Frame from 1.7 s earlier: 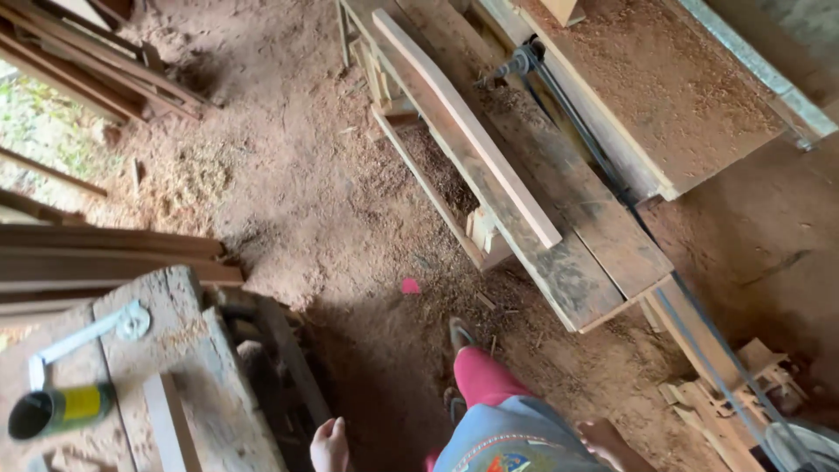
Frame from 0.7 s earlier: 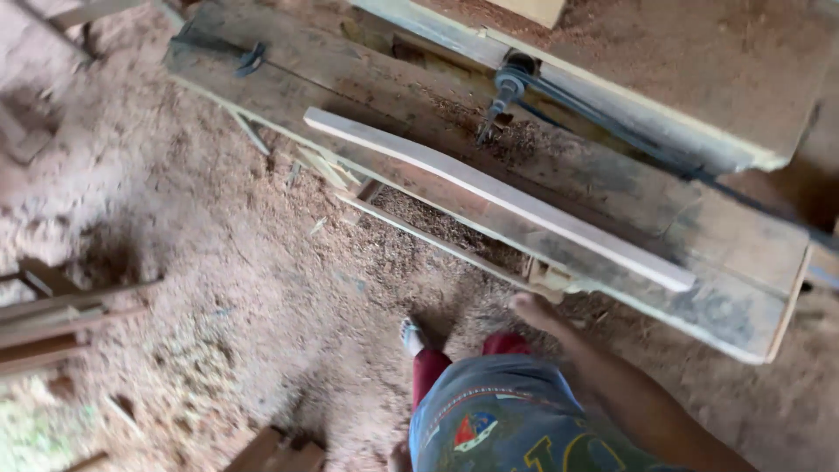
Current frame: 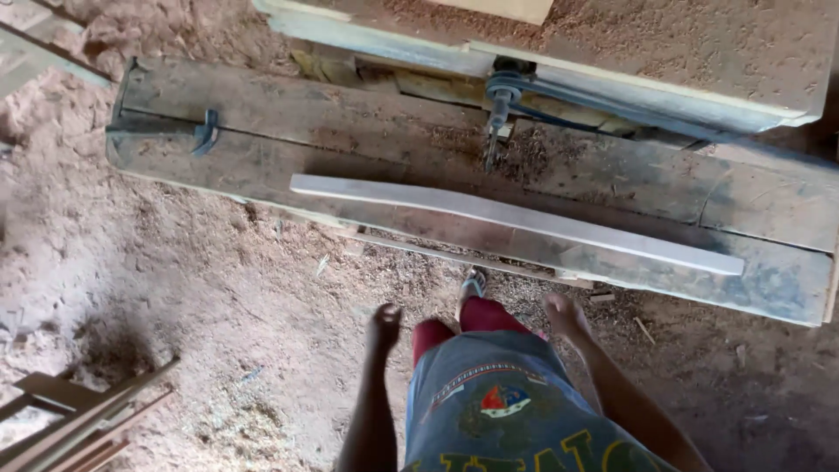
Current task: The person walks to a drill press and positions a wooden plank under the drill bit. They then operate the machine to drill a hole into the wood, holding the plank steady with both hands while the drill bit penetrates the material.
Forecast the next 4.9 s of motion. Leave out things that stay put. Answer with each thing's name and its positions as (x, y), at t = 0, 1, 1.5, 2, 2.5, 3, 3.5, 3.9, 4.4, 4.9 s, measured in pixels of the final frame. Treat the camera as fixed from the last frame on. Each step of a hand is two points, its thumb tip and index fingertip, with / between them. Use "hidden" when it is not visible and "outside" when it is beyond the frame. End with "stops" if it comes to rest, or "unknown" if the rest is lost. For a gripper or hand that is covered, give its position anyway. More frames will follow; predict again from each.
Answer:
long curved pale wooden plank: (516, 216) (514, 216) (507, 202) (505, 200) (504, 197) (504, 197) (503, 198) (502, 204) (502, 218) (502, 206)
left hand: (400, 309)/(392, 305) (428, 180)/(426, 166) (431, 158)/(419, 152) (434, 150)/(420, 148) (433, 145)/(420, 144) (435, 148)/(420, 147) (436, 150)/(421, 147) (429, 159)/(418, 156) (415, 175)/(413, 173) (423, 166)/(417, 161)
right hand: (543, 298)/(546, 300) (530, 202)/(545, 192) (522, 166)/(532, 175) (523, 160)/(534, 168) (523, 159)/(534, 167) (523, 157)/(533, 166) (525, 159)/(534, 168) (521, 174)/(536, 175) (518, 191)/(536, 190) (514, 176)/(532, 175)

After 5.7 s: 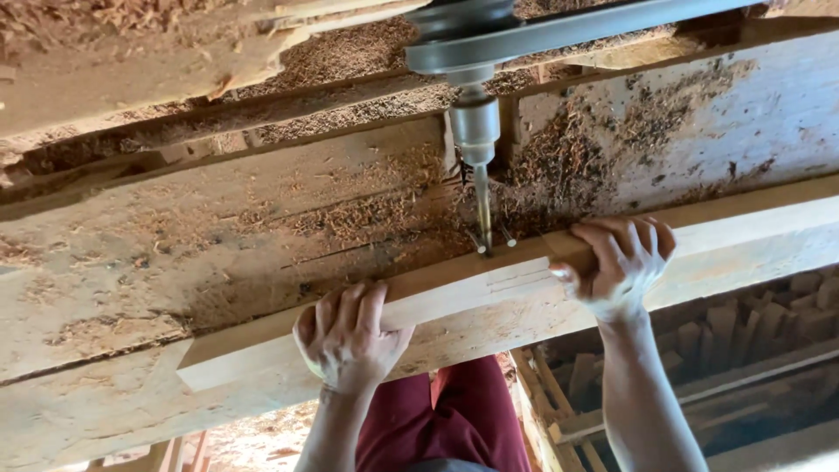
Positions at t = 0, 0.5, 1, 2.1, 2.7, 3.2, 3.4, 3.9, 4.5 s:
long curved pale wooden plank: (524, 271) (522, 272) (527, 269) (532, 258) (534, 255) (534, 259) (536, 263) (536, 304) (516, 286)
left hand: (390, 309)/(381, 291) (393, 308)/(379, 308) (390, 302)/(377, 305) (384, 292)/(373, 300) (380, 285)/(366, 301) (375, 287)/(363, 301) (378, 295)/(367, 309) (427, 346)/(402, 330) (417, 315)/(410, 315)
right hand: (555, 274)/(578, 227) (542, 288)/(577, 233) (544, 285)/(578, 232) (542, 280)/(578, 221) (536, 267)/(580, 211) (535, 258)/(582, 211) (533, 268)/(572, 214) (601, 302)/(631, 246) (603, 281)/(631, 223)

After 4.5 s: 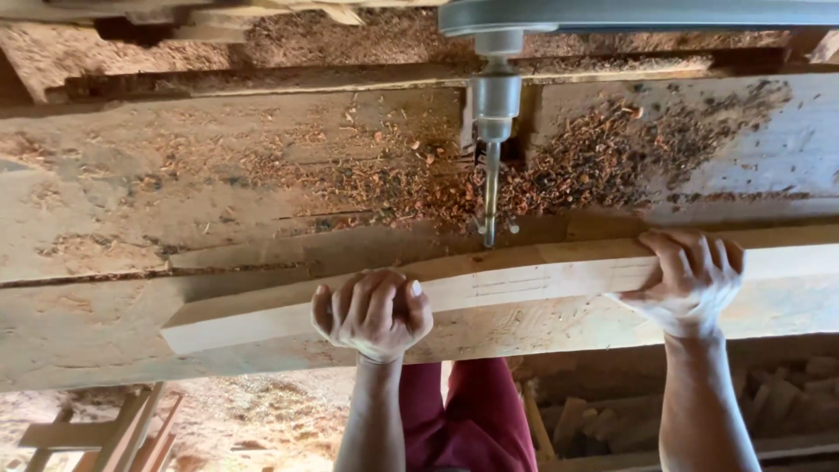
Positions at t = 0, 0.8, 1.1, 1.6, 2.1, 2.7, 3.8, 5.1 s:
long curved pale wooden plank: (516, 277) (516, 266) (516, 264) (519, 263) (522, 261) (525, 255) (529, 244) (525, 277)
left hand: (409, 280)/(402, 283) (403, 269)/(396, 267) (403, 267)/(395, 264) (406, 266)/(398, 259) (407, 261)/(398, 255) (409, 254)/(400, 248) (408, 241)/(399, 234) (410, 288)/(405, 294)
right hand: (608, 291)/(646, 238) (608, 288)/(646, 235) (606, 284)/(649, 234) (611, 283)/(653, 234) (614, 280)/(654, 232) (626, 278)/(658, 228) (621, 264)/(662, 215) (603, 284)/(653, 240)

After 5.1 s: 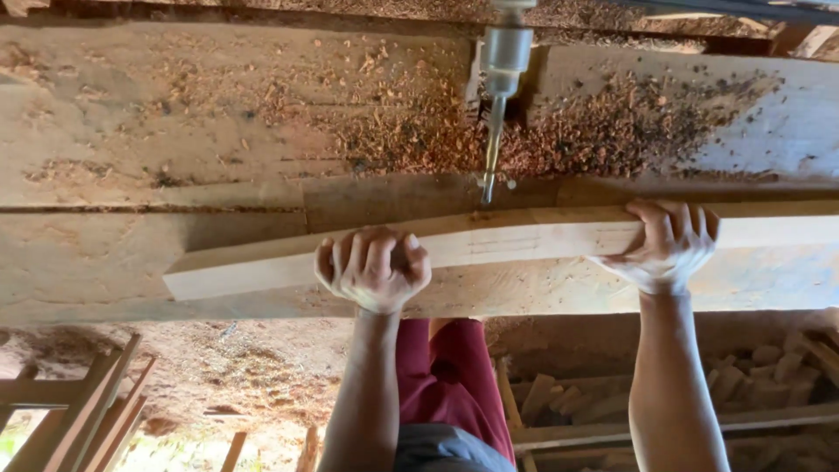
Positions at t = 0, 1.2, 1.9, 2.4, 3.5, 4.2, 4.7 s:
long curved pale wooden plank: (514, 237) (518, 213) (521, 225) (520, 212) (518, 207) (520, 211) (516, 205)
left hand: (406, 237)/(399, 244) (411, 195)/(400, 207) (413, 216)/(403, 224) (416, 198)/(405, 208) (411, 189)/(400, 195) (412, 200)/(402, 211) (407, 185)/(400, 200)
right hand: (585, 251)/(634, 211) (594, 238)/(636, 193) (590, 242)/(636, 196) (591, 234)/(639, 188) (589, 225)/(641, 182) (594, 236)/(637, 189) (589, 218)/(643, 181)

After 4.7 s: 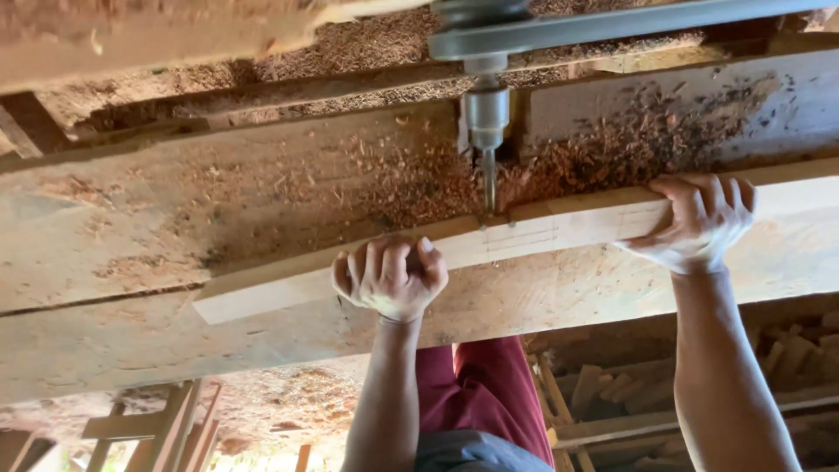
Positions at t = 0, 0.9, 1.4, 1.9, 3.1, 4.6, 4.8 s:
long curved pale wooden plank: (527, 232) (534, 233) (526, 240) (513, 266) (514, 255) (523, 243) (520, 243)
left hand: (417, 237)/(413, 248) (424, 237)/(419, 250) (422, 251)/(413, 260) (435, 275)/(428, 277) (427, 260)/(424, 267) (434, 249)/(427, 247) (434, 247)/(427, 246)
right hand: (606, 229)/(658, 184) (616, 244)/(659, 189) (608, 242)/(657, 198) (584, 276)/(631, 227) (597, 270)/(632, 217) (610, 260)/(643, 211) (610, 258)/(645, 208)

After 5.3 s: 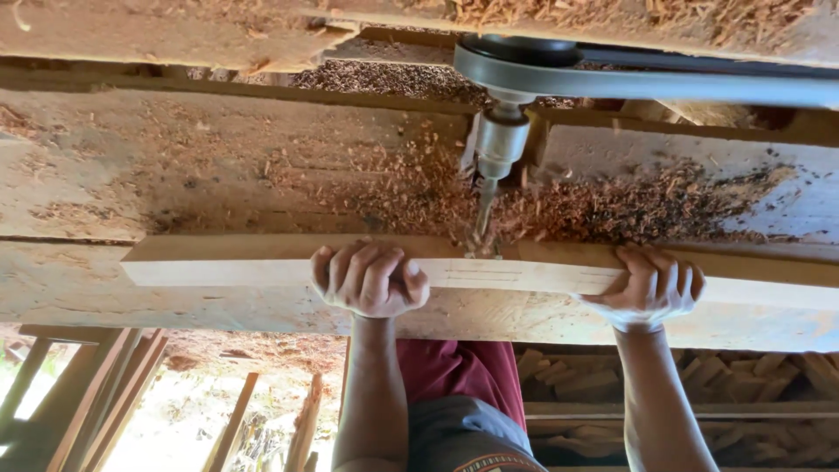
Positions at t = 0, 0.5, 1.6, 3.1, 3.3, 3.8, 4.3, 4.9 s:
long curved pale wooden plank: (496, 267) (498, 265) (496, 288) (501, 272) (504, 281) (505, 271) stops
left hand: (408, 261)/(401, 256) (409, 257)/(401, 251) (417, 288)/(408, 288) (419, 266)/(407, 269) (419, 279)/(409, 279) (421, 261)/(411, 265) (419, 264)/(407, 266) (423, 253)/(410, 258)
right hand: (577, 296)/(623, 254) (576, 289)/(627, 248) (571, 307)/(619, 262) (579, 295)/(624, 246) (573, 299)/(619, 251) (583, 291)/(626, 243) (574, 267)/(627, 241) (573, 288)/(630, 249)

